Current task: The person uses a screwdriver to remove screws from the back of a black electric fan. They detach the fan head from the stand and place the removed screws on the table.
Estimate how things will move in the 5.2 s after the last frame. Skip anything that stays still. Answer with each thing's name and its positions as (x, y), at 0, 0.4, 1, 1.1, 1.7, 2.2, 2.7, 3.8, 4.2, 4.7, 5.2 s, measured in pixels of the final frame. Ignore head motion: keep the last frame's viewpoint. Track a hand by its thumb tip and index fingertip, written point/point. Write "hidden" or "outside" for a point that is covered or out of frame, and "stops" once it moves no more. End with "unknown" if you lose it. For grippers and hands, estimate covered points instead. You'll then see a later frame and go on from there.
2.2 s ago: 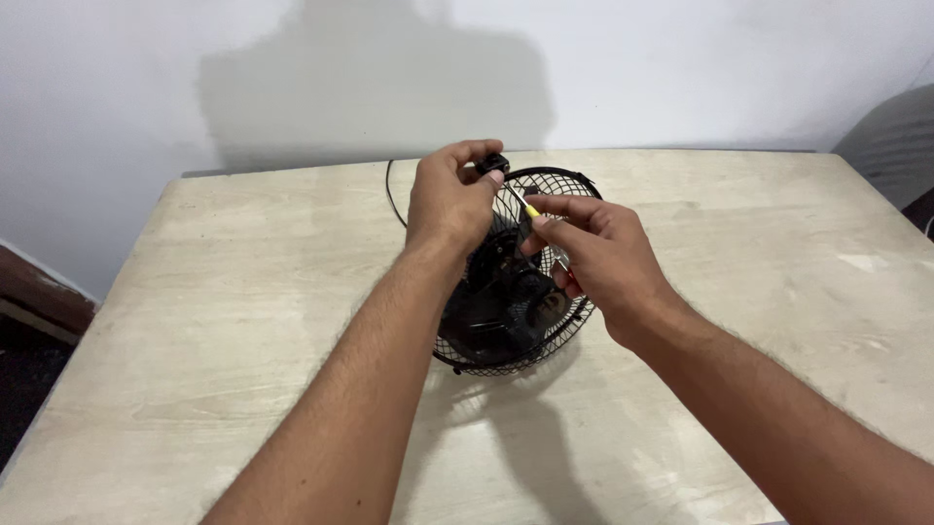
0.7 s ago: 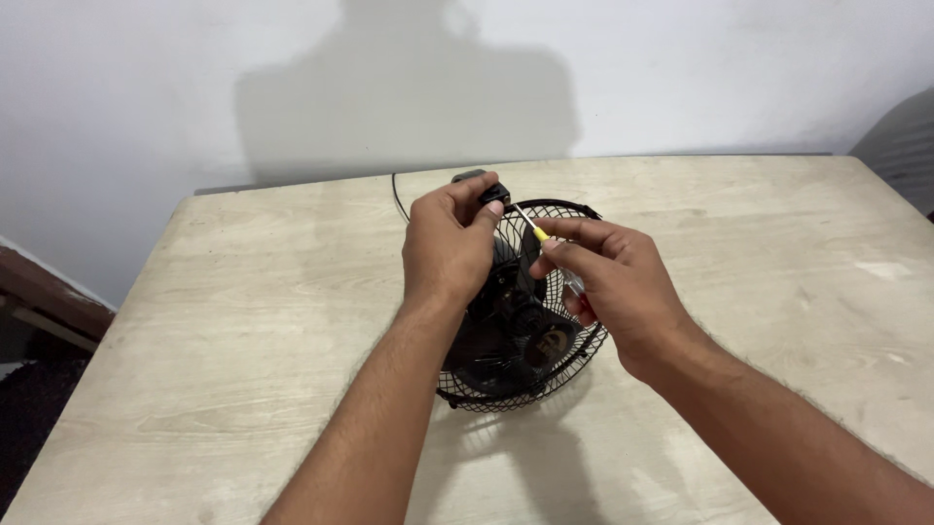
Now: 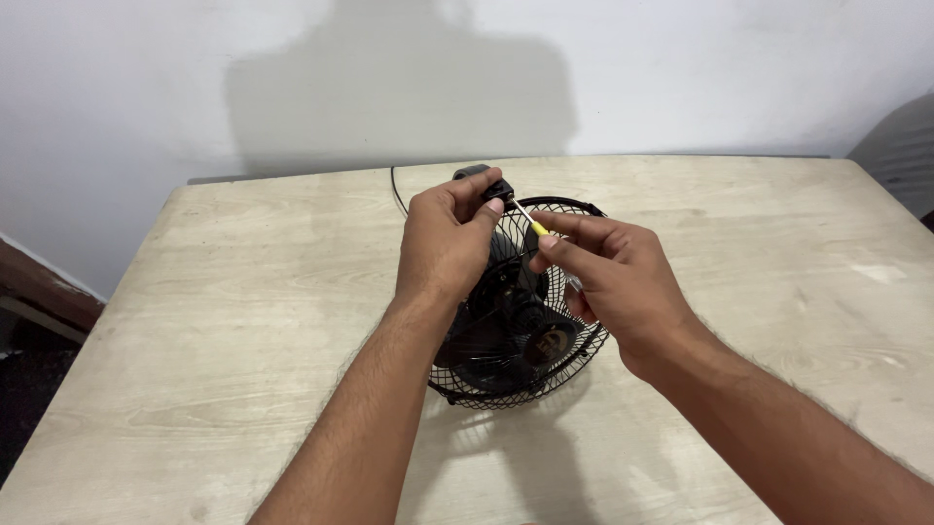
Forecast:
black electric fan: (511, 306) (511, 307) (512, 307) (513, 307) (518, 310) (509, 309) (511, 305) (502, 309) (522, 317) stops
yellow screwdriver with red cap: (552, 245) (553, 238) (561, 242) (561, 241) (552, 225) (549, 228) (545, 224) (552, 238) (578, 241) (585, 243) (583, 255)
left hand: (497, 203)/(496, 173) (510, 207)/(498, 178) (506, 196)/(503, 174) (500, 199)/(506, 180) (505, 199)/(511, 181) (494, 197)/(495, 174) (495, 196)/(506, 178) (501, 208)/(502, 177) (520, 210)/(518, 181) (528, 212)/(526, 182) (521, 217)/(522, 187)
right hand: (547, 244)/(533, 223) (545, 251)/(541, 220) (565, 221)/(543, 227) (562, 221)/(539, 228) (545, 225)/(525, 214) (562, 217)/(519, 208) (557, 219)/(527, 216) (561, 229)/(546, 226) (587, 223)/(559, 226) (590, 223)/(560, 228) (582, 242)/(563, 225)

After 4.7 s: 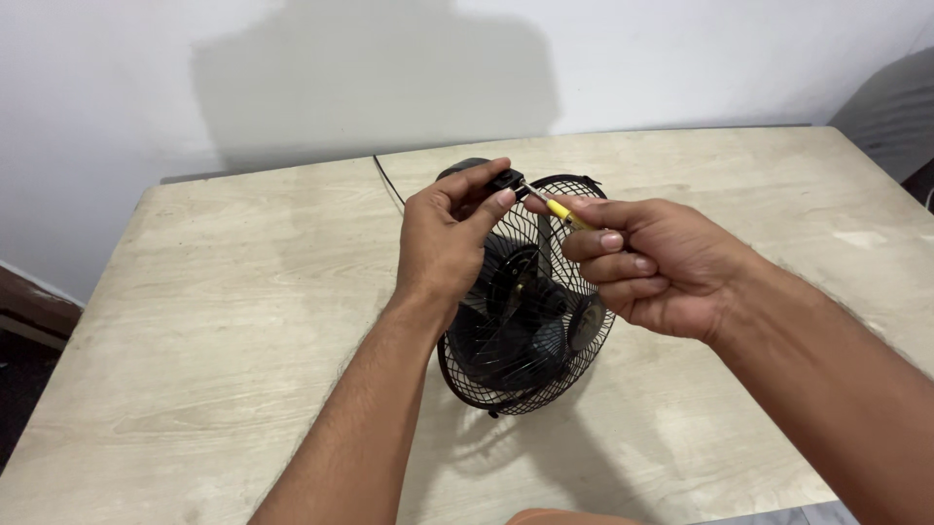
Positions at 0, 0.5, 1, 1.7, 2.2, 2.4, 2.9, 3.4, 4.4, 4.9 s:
left hand: (512, 192)/(509, 161) (505, 198)/(505, 167) (507, 198)/(501, 175) stops
right hand: (576, 199)/(545, 206) (569, 220)/(549, 203) (581, 211)/(551, 223) (588, 215)/(580, 226) (573, 226)/(555, 206) (594, 203)/(566, 211) (554, 218)/(554, 198) (576, 211)/(543, 204) (576, 199)/(560, 198) (572, 224)/(563, 205)

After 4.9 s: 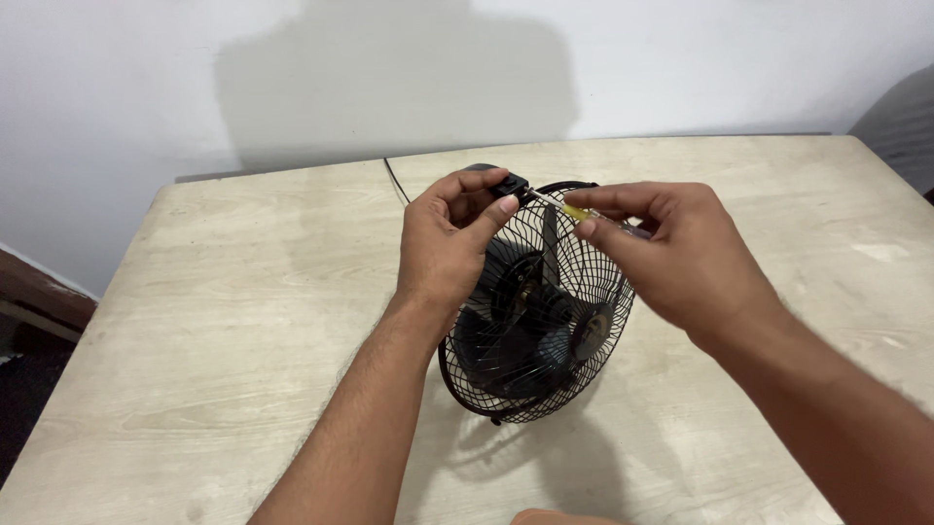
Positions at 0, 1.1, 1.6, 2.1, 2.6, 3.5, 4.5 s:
yellow screwdriver with red cap: (590, 219) (598, 228) (597, 220) (595, 226) (591, 216) (600, 234) (553, 178)
right hand: (584, 232)/(575, 212) (616, 212)/(577, 214) (579, 232)/(570, 212) (631, 185)/(605, 220) (580, 224)/(596, 227) (567, 240)/(581, 229) (536, 196)/(546, 210)

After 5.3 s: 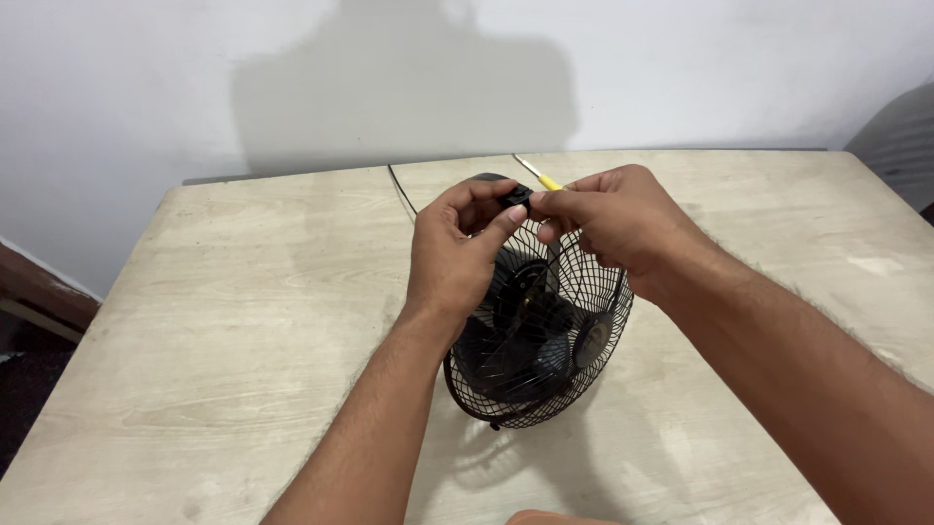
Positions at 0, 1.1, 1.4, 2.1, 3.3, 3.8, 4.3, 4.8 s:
yellow screwdriver with red cap: (555, 187) (580, 191) (575, 188) (574, 189) (578, 183) (580, 188) (581, 187) (564, 192)
small dark screw: hidden hidden hidden (532, 207) (538, 205) (537, 205) (537, 205) (556, 207)
right hand: (536, 199)/(538, 218) (536, 208)/(542, 206) (542, 202)/(546, 205) (530, 210)/(545, 198) (548, 198)/(552, 201) (539, 210)/(555, 198) (534, 214)/(548, 194) (540, 209)/(543, 213)

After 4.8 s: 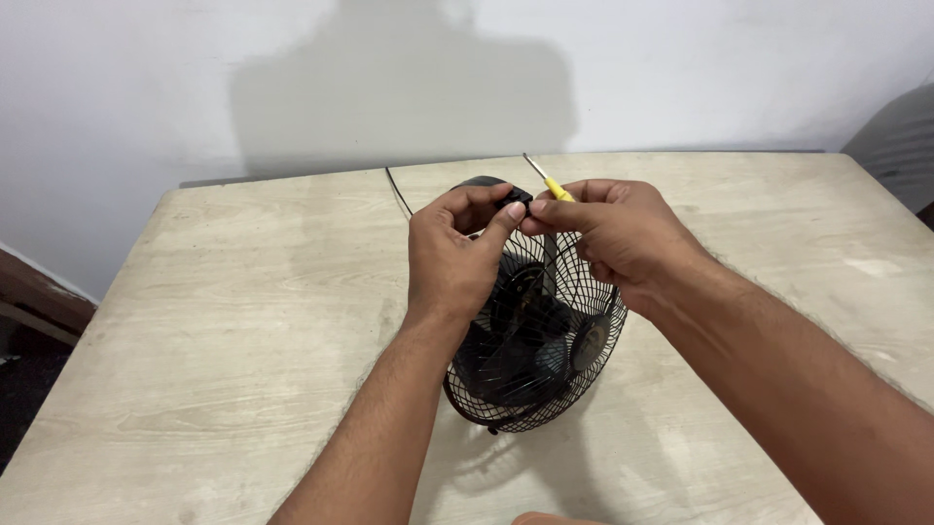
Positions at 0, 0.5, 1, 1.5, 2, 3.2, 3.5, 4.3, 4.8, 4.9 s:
yellow screwdriver with red cap: (562, 194) (606, 209) (623, 207) (663, 189) (713, 223) (777, 314) (789, 321) (626, 258) (579, 278) (573, 281)
small dark screw: (553, 209) (573, 211) (589, 208) (638, 191) (692, 225) hidden hidden (747, 316) stops
left hand: (520, 207)/(513, 192) (522, 204)/(515, 191) (531, 214)/(475, 179) (891, 290)/(881, 280) outside (691, 352)/(695, 365) (689, 347)/(692, 354) (549, 192)/(520, 170) (520, 224)/(530, 188) (520, 222)/(528, 187)
right hand: (537, 211)/(541, 215) (570, 225)/(574, 221) (589, 220)/(593, 219) (637, 190)/(645, 197) (694, 230)/(697, 234) (758, 317)/(768, 323) (764, 324)/(777, 334) (627, 249)/(593, 264) (577, 271)/(550, 286) (571, 281)/(544, 292)

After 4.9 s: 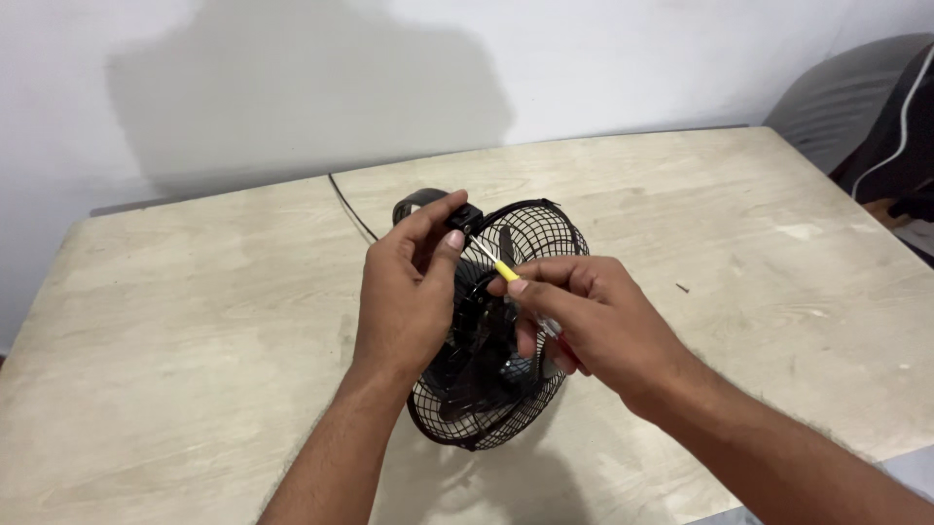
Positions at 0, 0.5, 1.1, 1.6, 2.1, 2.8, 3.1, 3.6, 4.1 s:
yellow screwdriver with red cap: (521, 284) (520, 265) (509, 252) (514, 255) (513, 256) (512, 248) (538, 264) stops
right hand: (518, 286)/(494, 298) (517, 266)/(501, 285) (505, 260)/(501, 255) (497, 266)/(486, 240) (520, 260)/(501, 248) (523, 260)/(503, 247) (543, 235)/(509, 232) (522, 256)/(511, 256) (545, 244)/(501, 271)

